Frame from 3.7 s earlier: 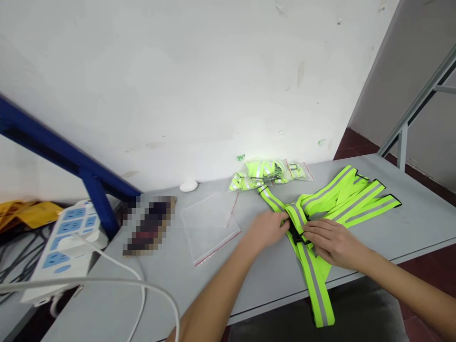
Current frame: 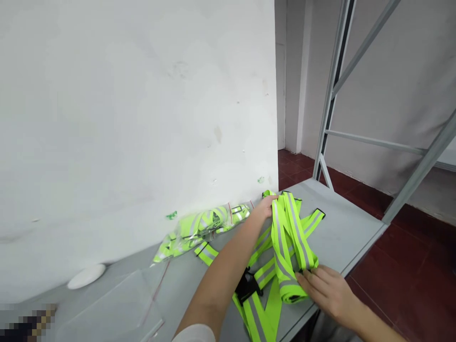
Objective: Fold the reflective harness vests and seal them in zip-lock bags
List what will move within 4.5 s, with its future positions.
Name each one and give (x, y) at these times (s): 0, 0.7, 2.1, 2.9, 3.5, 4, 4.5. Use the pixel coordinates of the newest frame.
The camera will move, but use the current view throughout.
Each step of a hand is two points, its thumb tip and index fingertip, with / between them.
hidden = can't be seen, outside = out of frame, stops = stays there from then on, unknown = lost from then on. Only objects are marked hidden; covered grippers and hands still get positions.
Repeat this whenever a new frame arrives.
neon green reflective harness vest: (291, 249) (295, 254) (287, 252) (290, 264) (288, 256) (282, 254) (283, 257)
right hand: (310, 290)/(295, 279) (302, 284)/(303, 285) (296, 249)/(301, 248) (296, 277)/(303, 274) (295, 256)/(302, 256) (288, 247)/(290, 250) (289, 256)/(289, 244)

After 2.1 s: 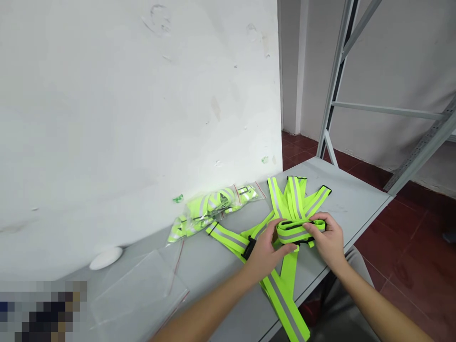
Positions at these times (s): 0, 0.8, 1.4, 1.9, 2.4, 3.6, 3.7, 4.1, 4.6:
neon green reflective harness vest: (298, 224) (301, 235) (300, 228) (292, 227) (294, 229) (293, 225) (291, 227) (293, 204) (284, 225)
left hand: (295, 243)/(286, 220) (270, 234)/(287, 214) (299, 239)/(292, 226) (293, 233)/(279, 216) (298, 238)/(292, 221) (293, 236)/(281, 211) (291, 240)/(282, 209) (283, 221)/(299, 218) (270, 243)/(278, 235)
right hand: (307, 221)/(312, 221) (310, 245)/(317, 242) (306, 227)/(312, 228) (298, 220)/(300, 223) (300, 228)/(299, 218) (291, 236)/(298, 235) (290, 230)/(295, 230) (297, 187)/(295, 187) (304, 179)/(310, 184)

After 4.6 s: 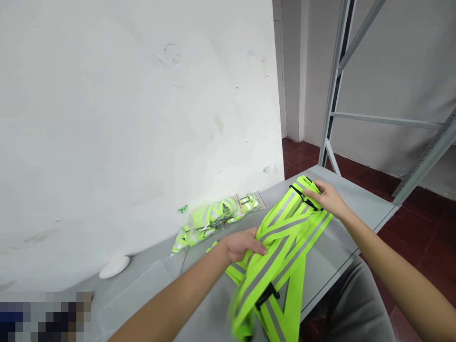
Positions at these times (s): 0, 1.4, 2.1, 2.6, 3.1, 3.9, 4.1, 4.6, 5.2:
neon green reflective harness vest: (284, 237) (274, 216) (273, 219) (279, 216) (280, 219) (277, 229) (274, 229) (266, 231) (268, 228)
left hand: (268, 256)/(278, 248) (257, 259)/(263, 256) (304, 214)/(295, 189) (277, 216)/(282, 198) (275, 195)/(278, 197) (258, 231)/(261, 236) (263, 233)/(259, 225) (260, 238)/(259, 229) (261, 239)/(260, 229)
right hand: (304, 189)/(311, 195) (302, 190)/(307, 190) (311, 198)/(312, 188) (311, 200)/(304, 190) (297, 234)/(291, 240) (277, 239)/(269, 231) (276, 239)/(268, 234) (281, 218)/(274, 220) (276, 232)/(283, 221)

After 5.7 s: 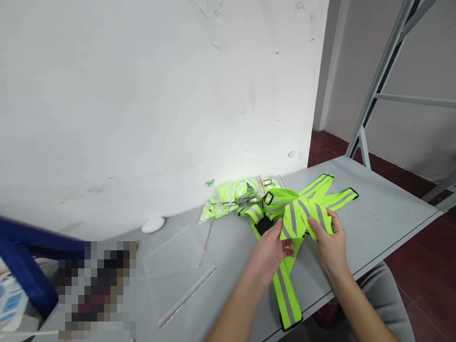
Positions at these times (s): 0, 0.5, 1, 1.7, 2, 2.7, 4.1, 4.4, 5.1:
neon green reflective harness vest: (301, 215) (299, 215) (294, 215) (292, 216) (290, 216) (290, 227) (292, 228) (281, 218) (272, 214)
left hand: (286, 217)/(295, 223) (291, 220)/(287, 222) (297, 222)/(293, 213) (293, 222)/(294, 213) (293, 225)/(292, 215) (283, 228)/(292, 223) (281, 232)/(288, 224) (271, 221)/(279, 219) (261, 219)/(269, 215)
right hand: (310, 219)/(318, 211) (307, 220)/(315, 213) (305, 222)/(313, 207) (308, 223)/(313, 207) (297, 227)/(313, 198) (300, 216)/(281, 199) (302, 193)/(290, 186) (291, 208)/(287, 186) (286, 214)/(273, 209)

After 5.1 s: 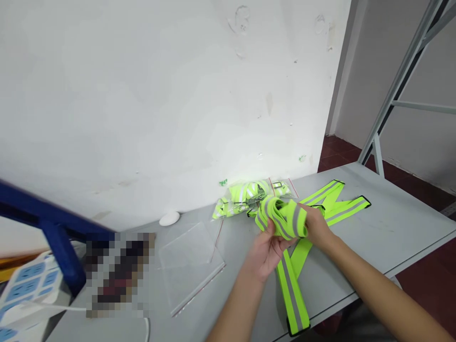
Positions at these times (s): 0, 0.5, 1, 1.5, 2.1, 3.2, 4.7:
neon green reflective harness vest: (283, 217) (284, 217) (287, 216) (287, 213) (295, 222) (294, 213) (310, 211)
left hand: (274, 220)/(281, 217) (274, 216)/(283, 214) (284, 221)/(288, 215) (277, 213)/(282, 213) (291, 225)/(297, 220) (298, 224)/(300, 219) (313, 213)/(312, 192)
right hand: (297, 218)/(283, 212) (302, 214)/(291, 199) (309, 202)/(317, 210) (308, 219)/(298, 203) (305, 206)/(303, 213) (290, 223)/(295, 214) (305, 216)/(313, 211)

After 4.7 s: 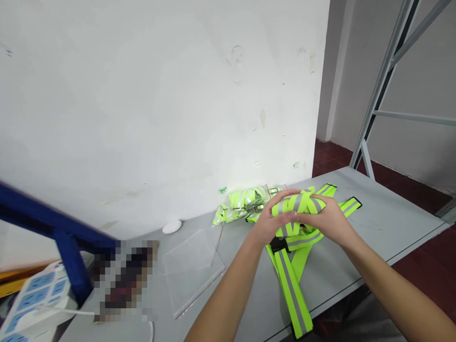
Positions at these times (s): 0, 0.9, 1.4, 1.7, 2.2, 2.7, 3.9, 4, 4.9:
neon green reflective harness vest: (298, 211) (278, 211) (277, 232) (265, 227) (262, 225) (278, 238) (272, 230) (272, 230) (269, 218)
left hand: (299, 212)/(300, 194) (261, 201)/(255, 191) (264, 226)/(265, 210) (250, 227)/(258, 215) (270, 234)/(268, 220) (280, 244)/(285, 239) (267, 228)/(257, 222) (266, 225)/(257, 219) (266, 228)/(258, 218)
right hand: (293, 215)/(302, 211) (284, 230)/(273, 219) (280, 214)/(269, 221) (285, 209)/(270, 220) (269, 235)/(268, 217) (266, 214)/(273, 216) (269, 219)/(268, 215) (271, 211)/(269, 211) (275, 211)/(278, 207)

